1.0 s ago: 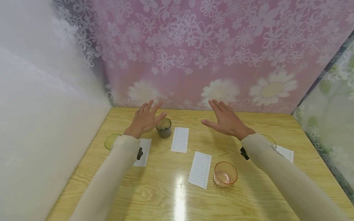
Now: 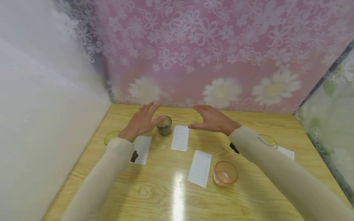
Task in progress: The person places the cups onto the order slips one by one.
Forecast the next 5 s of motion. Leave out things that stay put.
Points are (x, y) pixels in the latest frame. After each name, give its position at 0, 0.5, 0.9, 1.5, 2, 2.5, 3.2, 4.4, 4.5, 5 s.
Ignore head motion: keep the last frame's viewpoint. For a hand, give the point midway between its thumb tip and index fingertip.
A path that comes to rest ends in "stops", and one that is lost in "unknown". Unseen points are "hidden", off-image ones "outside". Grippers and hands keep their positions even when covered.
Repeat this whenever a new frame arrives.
smoky gray glass cup: (164, 126) (164, 126) (164, 126) (164, 126) (164, 126) (164, 126) (164, 124) (168, 124) (169, 124) (174, 125)
left hand: (167, 110) (167, 112) (166, 114) (167, 117) (169, 118) (171, 119) (169, 121) (171, 121) (172, 121) (178, 122)
right hand: (195, 116) (188, 118) (185, 125) (186, 133) (188, 138) (190, 145) (188, 139) (188, 139) stops

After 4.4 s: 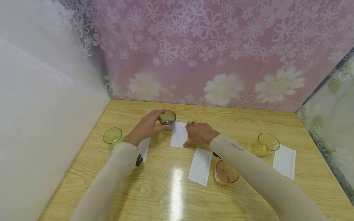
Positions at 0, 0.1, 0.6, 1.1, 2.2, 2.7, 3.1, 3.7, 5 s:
smoky gray glass cup: (168, 120) (169, 120) (175, 121) (177, 124) stops
left hand: (172, 117) (173, 117) (178, 119) (180, 121) (181, 119) (186, 121) (193, 125) (202, 137) (201, 158)
right hand: (188, 136) (188, 136) (186, 135) (185, 134) (189, 131) (199, 127) (208, 127) (220, 132) (233, 154)

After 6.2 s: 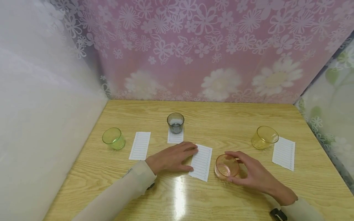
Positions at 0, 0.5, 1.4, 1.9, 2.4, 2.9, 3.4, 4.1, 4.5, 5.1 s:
pink glass cup: (227, 167) (227, 167) (226, 163) (223, 160) (217, 158) (213, 157) stops
white order slip: (201, 162) (201, 162) (205, 161) (207, 161) (208, 161) (208, 163) (208, 164) (209, 170) stops
right hand: (229, 165) (229, 166) (228, 162) (225, 159) (220, 156) (216, 154) (214, 154) (213, 154) (214, 152) (214, 147)

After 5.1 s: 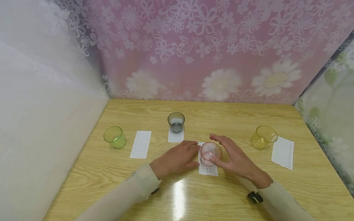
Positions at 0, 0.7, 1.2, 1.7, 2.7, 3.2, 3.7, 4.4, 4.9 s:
green glass cup: (114, 137) (114, 137) (114, 137) (114, 137) (114, 137) (114, 137) (114, 137) (114, 137) (106, 133)
left hand: (203, 155) (193, 142) (180, 136) (166, 129) (148, 119) (137, 116) (130, 116) (123, 122) (122, 129)
right hand: (214, 146) (203, 136) (186, 135) (173, 131) (158, 130) (154, 135) (151, 138) (148, 139) (147, 142)

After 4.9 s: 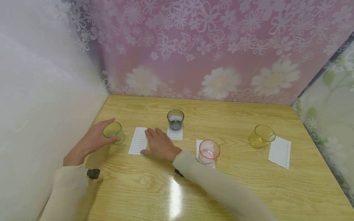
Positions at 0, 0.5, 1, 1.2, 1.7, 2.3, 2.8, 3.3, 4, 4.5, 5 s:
green glass cup: (114, 133) (114, 132) (115, 130) (116, 130) (125, 130) (135, 129) (137, 131) (138, 131) (141, 132) stops
left hand: (122, 128) (121, 128) (121, 128) (122, 127) (132, 128) (140, 128) (142, 129) (143, 129) (144, 121) (156, 116) (178, 115)
right hand: (148, 141) (149, 142) (149, 142) (148, 142) (148, 142) (148, 142) (148, 142) (148, 142) (156, 136) (170, 129) (189, 124)

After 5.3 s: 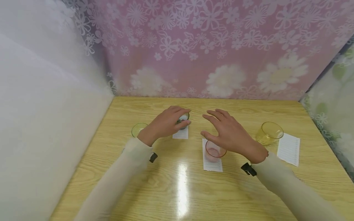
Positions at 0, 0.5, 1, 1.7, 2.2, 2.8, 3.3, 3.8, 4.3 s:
left hand: (194, 117) (211, 113) (224, 111) (257, 112) (272, 117) (276, 126) (276, 133) (274, 133) (273, 131)
right hand: (207, 124) (226, 120) (247, 118) (284, 117) (299, 123) (303, 139) (300, 147) (297, 147) (297, 148)

